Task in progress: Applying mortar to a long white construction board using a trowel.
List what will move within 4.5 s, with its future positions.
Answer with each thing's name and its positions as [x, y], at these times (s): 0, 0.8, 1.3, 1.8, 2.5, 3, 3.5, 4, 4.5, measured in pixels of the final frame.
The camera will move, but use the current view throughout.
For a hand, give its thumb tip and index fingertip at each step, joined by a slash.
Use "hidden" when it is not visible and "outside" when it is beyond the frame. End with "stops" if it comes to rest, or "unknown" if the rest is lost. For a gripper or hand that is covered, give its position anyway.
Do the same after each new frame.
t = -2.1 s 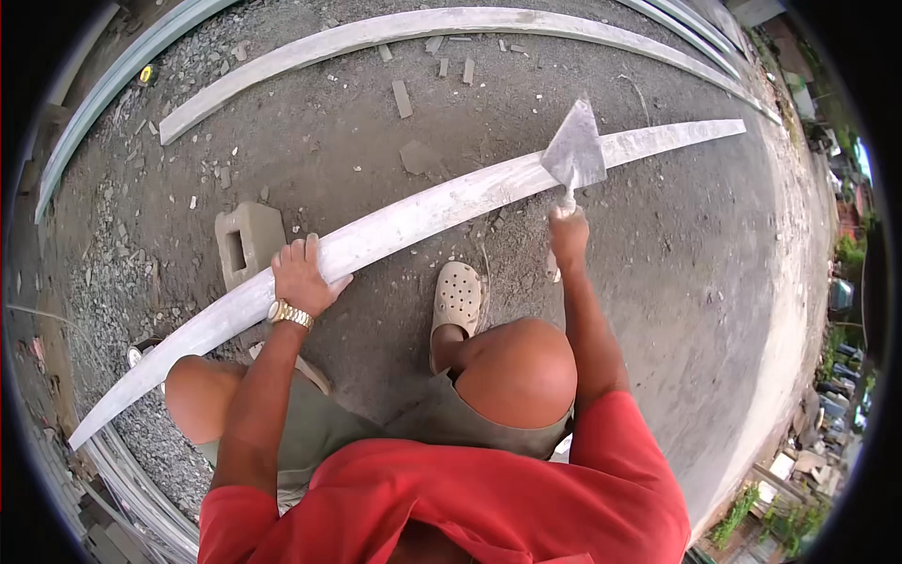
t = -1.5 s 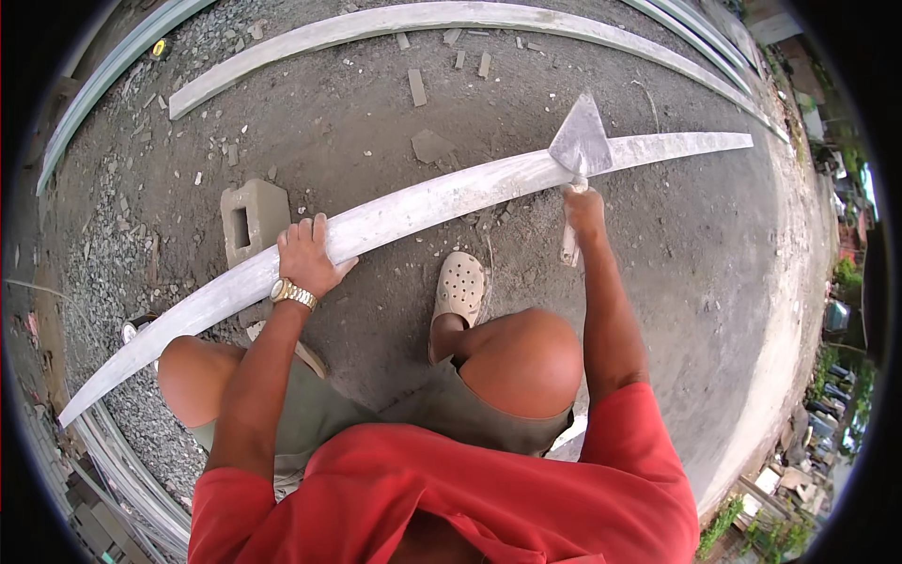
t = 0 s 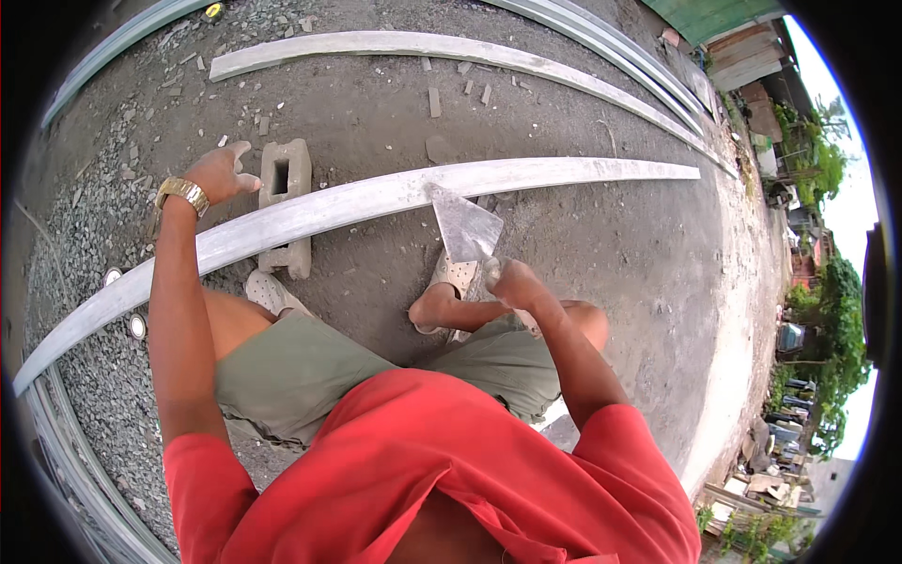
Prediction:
pointed metal trowel: [471, 233] [548, 225] [543, 233] [513, 234] [560, 171] [544, 180] [459, 169] [378, 173] [579, 208]
left hand: [249, 191]/[241, 149] [285, 172]/[279, 131] [281, 170]/[277, 128] [282, 166]/[278, 125] [266, 186]/[260, 144] [263, 181]/[257, 139] [269, 187]/[264, 144] [300, 167]/[296, 126] [280, 188]/[274, 148]
right hand: [499, 271]/[513, 272] [551, 261]/[557, 270] [547, 272]/[552, 276] [535, 270]/[546, 273] [539, 188]/[540, 197] [519, 207]/[524, 214] [456, 211]/[467, 213] [400, 211]/[410, 212] [558, 236]/[562, 234]

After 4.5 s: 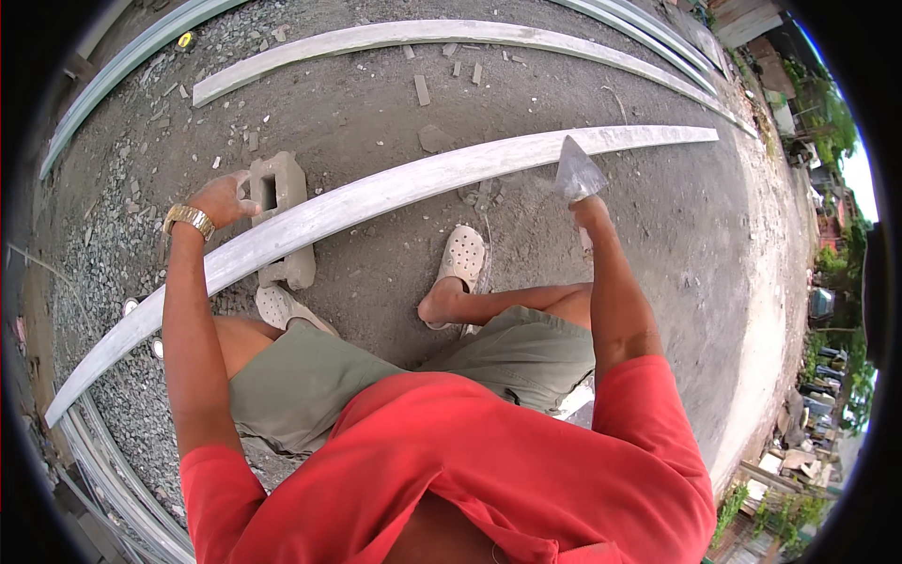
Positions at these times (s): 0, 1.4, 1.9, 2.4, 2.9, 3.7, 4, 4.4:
pointed metal trowel: [579, 179] [543, 205] [569, 196] [546, 203] [521, 212] [524, 203] [550, 198] [540, 204]
left hand: [255, 213]/[245, 174] [265, 194]/[256, 155] [269, 189]/[260, 151] [272, 191]/[263, 153] [262, 192]/[254, 154] [262, 190]/[253, 153] [271, 189]/[264, 151] [269, 187]/[264, 148]
right hand: [561, 212]/[565, 209] [569, 236]/[578, 240] [577, 232]/[586, 240] [566, 240]/[576, 246] [551, 246]/[561, 249] [560, 238]/[568, 241] stops

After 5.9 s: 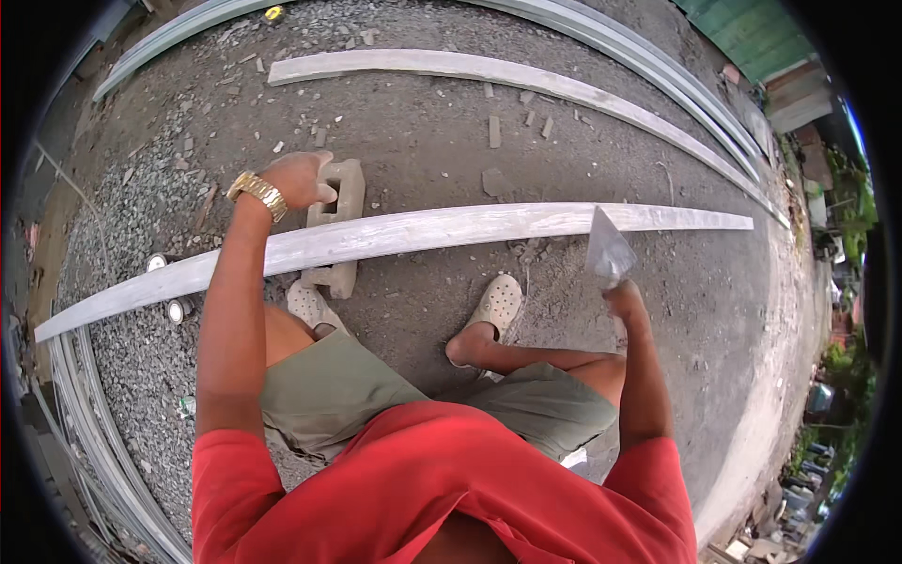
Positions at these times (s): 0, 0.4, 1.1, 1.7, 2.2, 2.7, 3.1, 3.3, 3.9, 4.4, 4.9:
pointed metal trowel: [610, 257] [634, 272] [561, 273] [619, 276] [616, 276] [618, 259] [606, 262] [608, 265] [627, 261] [623, 268] [606, 264]
left hand: [328, 198]/[328, 158] [347, 199]/[349, 158] [348, 198]/[345, 156] [342, 204]/[343, 166] [360, 198]/[360, 160] [352, 198]/[349, 157] [345, 196]/[344, 155] [349, 192]/[351, 152] [338, 197]/[337, 156] stops
right hand: [608, 292]/[610, 296] [629, 307]/[634, 312] [589, 320]/[591, 316] [624, 316]/[628, 318] [617, 318]/[619, 320] [618, 298]/[623, 305] [613, 309]/[618, 314] [611, 305]/[619, 312] [624, 294]/[630, 303] [625, 304]/[627, 313] [620, 306]/[630, 310]

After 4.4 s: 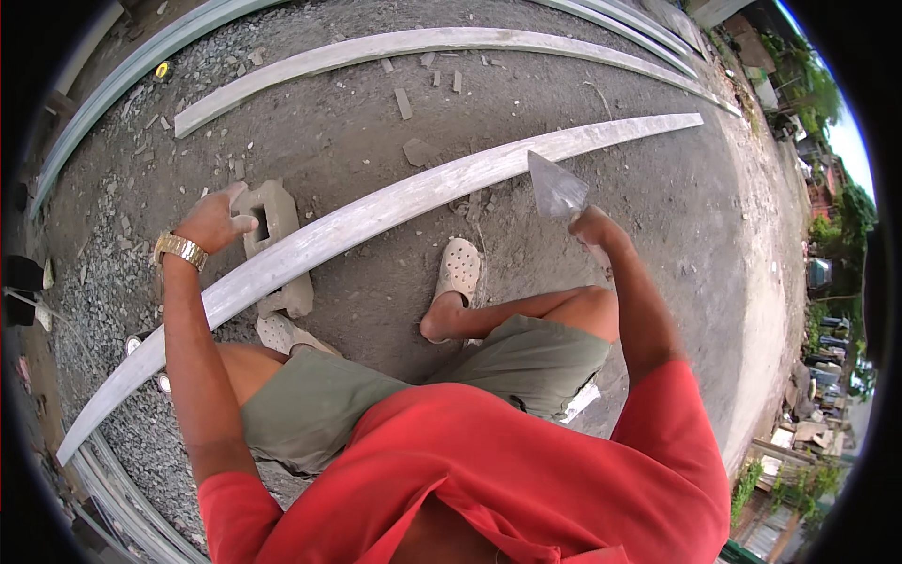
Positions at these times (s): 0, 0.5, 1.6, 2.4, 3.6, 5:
pointed metal trowel: [560, 192] [541, 194] [539, 191] [464, 229] [516, 200] [559, 182]
left hand: [249, 226]/[237, 189] [244, 229]/[232, 190] [247, 227]/[236, 190] [255, 219]/[245, 182] [231, 257]/[219, 221] [247, 237]/[242, 199]
right hand: [573, 227]/[579, 235] [569, 231]/[581, 232] [569, 228]/[578, 232] [504, 267]/[510, 262] [535, 248]/[539, 245] [565, 219]/[570, 219]

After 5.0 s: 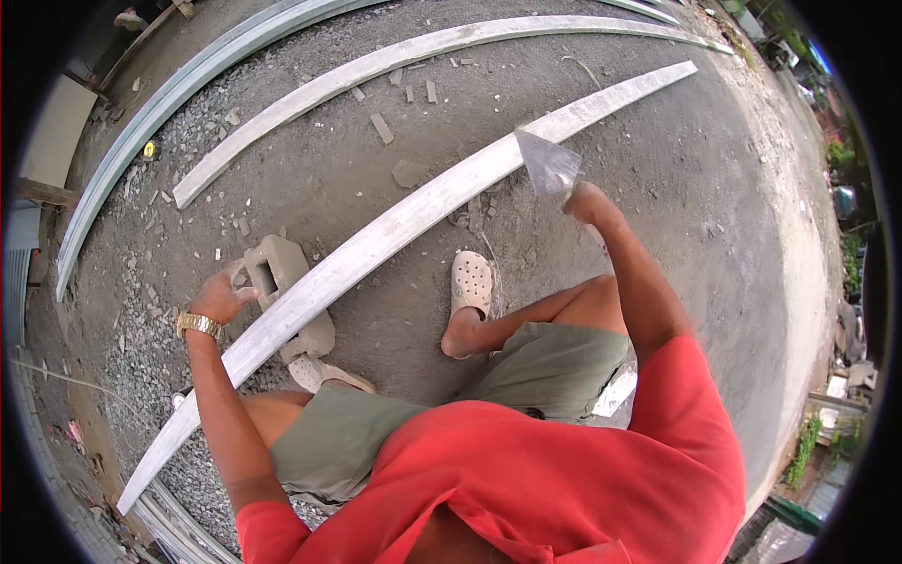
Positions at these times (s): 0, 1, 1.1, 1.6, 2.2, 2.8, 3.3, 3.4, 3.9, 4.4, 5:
pointed metal trowel: [552, 171] [579, 173] [550, 194] [592, 168] [565, 184] [611, 152] [611, 107] [614, 113] [588, 121] [583, 125] [529, 139]
left hand: [253, 296]/[243, 261] [367, 289]/[343, 228] [379, 279]/[349, 228] [375, 275]/[350, 233] stops
right hand: [567, 209]/[573, 207] [575, 216]/[585, 212] [562, 239]/[574, 234] [589, 216]/[600, 215] [584, 235]/[594, 231] [608, 189]/[619, 190] [598, 132]/[600, 143] [597, 131]/[595, 141] [579, 159]/[589, 160] [569, 165]/[575, 171] [539, 187]/[551, 183]

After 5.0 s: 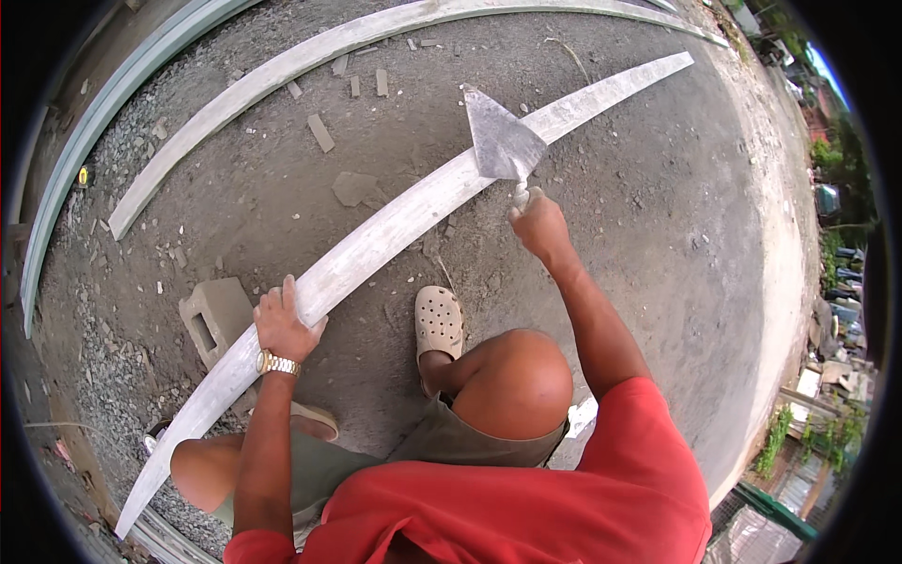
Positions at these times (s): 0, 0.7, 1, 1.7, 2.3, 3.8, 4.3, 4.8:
pointed metal trowel: [506, 147] [557, 128] [450, 183] [491, 169] [478, 181] [561, 117] [534, 169] [529, 211]
right hand: [515, 208]/[529, 201] [553, 179]/[565, 177] [470, 246]/[491, 236] [502, 227]/[516, 215] [500, 230]/[511, 214] [558, 155]/[570, 152] [551, 217]/[557, 224] [532, 266]/[537, 276]

